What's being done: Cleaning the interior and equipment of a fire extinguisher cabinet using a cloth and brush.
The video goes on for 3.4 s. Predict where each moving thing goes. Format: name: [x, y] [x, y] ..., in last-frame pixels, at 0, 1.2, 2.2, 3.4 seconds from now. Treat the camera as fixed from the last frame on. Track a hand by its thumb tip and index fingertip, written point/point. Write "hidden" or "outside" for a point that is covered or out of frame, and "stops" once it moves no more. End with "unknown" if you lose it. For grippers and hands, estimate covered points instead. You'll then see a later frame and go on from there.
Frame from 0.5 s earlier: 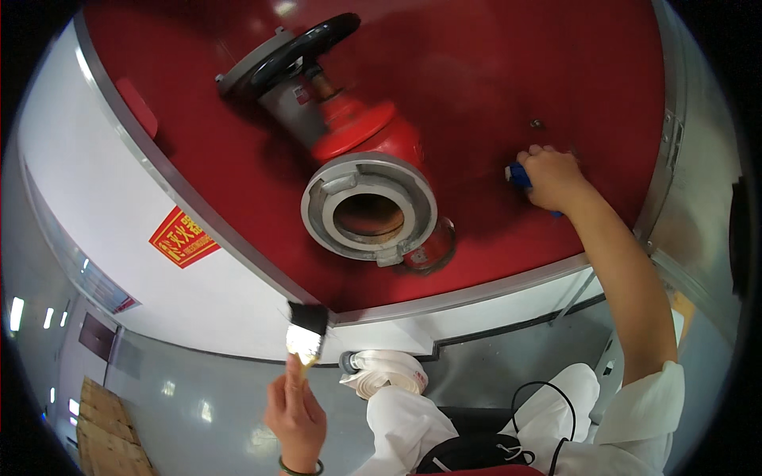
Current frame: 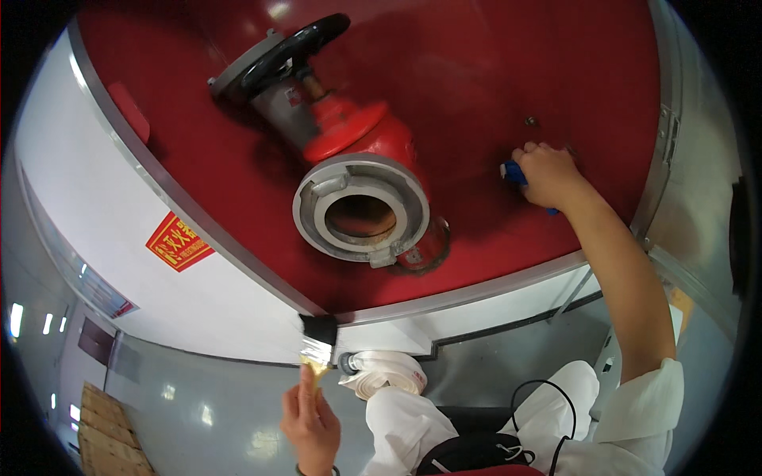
paintbrush with yellow handle and black bristles: [316, 355] [348, 362] [116, 289] [325, 360]
left hand: [313, 395]/[302, 369] [343, 402]/[331, 376] [141, 341]/[119, 309] [322, 392]/[316, 366]

